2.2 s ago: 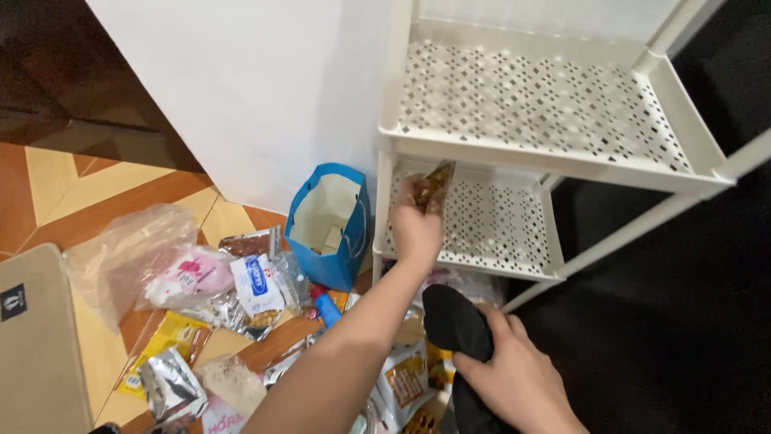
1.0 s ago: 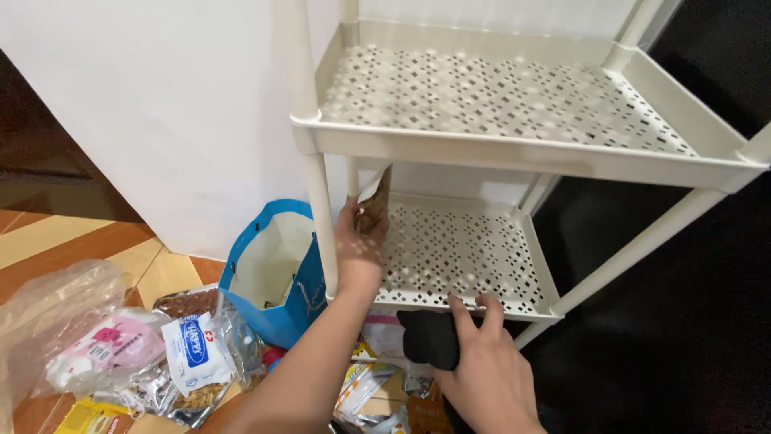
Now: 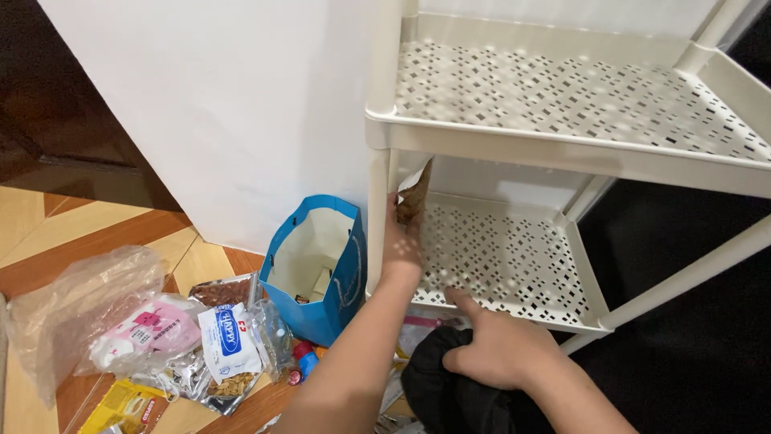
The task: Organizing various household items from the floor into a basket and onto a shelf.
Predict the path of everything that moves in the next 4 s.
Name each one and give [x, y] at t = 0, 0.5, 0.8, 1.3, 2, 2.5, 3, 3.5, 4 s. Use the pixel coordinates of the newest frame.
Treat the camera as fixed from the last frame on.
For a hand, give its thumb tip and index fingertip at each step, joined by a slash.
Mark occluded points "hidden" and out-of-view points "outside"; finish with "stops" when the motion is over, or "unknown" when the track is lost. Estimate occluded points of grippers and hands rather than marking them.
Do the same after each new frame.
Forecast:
clear pouch of golden-brown snacks: [412, 197] [397, 187] stops
black cloth: [448, 386] [458, 390] [452, 381] [418, 395] [393, 346] [420, 357] [449, 396] [436, 347] outside
silver pouch of red snacks: hidden hidden hidden hidden [335, 346] [337, 306] [376, 371] [329, 348] outside
left hand: [416, 216]/[401, 189] [424, 232]/[403, 213] [349, 380]/[342, 349] outside/[282, 414] [347, 403]/[357, 381] [348, 348]/[355, 312] outside/[348, 383] [354, 354]/[341, 317] [321, 399]/[381, 387]
right hand: [455, 364]/[450, 288] [460, 373]/[452, 294] [481, 397]/[446, 342] [437, 402]/[444, 382] [406, 381]/[432, 331] [425, 362]/[484, 312] [406, 424]/[419, 352] [441, 404]/[467, 345] outside/[382, 324]

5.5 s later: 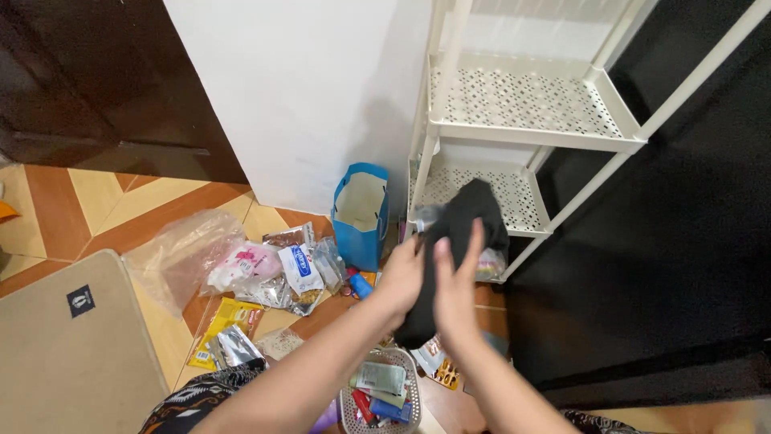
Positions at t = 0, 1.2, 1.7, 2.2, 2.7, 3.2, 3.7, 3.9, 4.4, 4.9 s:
black cloth: [452, 253] [430, 258] [448, 299] [455, 297] [516, 295] [503, 302] [523, 266] [526, 263] hidden hidden
silver pouch of red snacks: [425, 224] hidden [426, 246] [443, 233] [478, 211] [517, 183] [527, 178] [530, 175] [535, 174] [544, 167]
left hand: [435, 240]/[446, 237] [405, 244]/[408, 242] [405, 236]/[398, 249] [424, 243]/[411, 252] [493, 234]/[487, 236] [523, 201]/[506, 204] [524, 194]/[506, 178] [521, 195]/[512, 183] [532, 191]/[522, 184] [541, 190]/[526, 195]
right hand: [443, 243]/[477, 219] [416, 273]/[444, 238] [456, 272]/[441, 264] [471, 264]/[457, 262] [525, 249]/[520, 258] [511, 339]/[510, 292] [515, 273]/[543, 222] stops

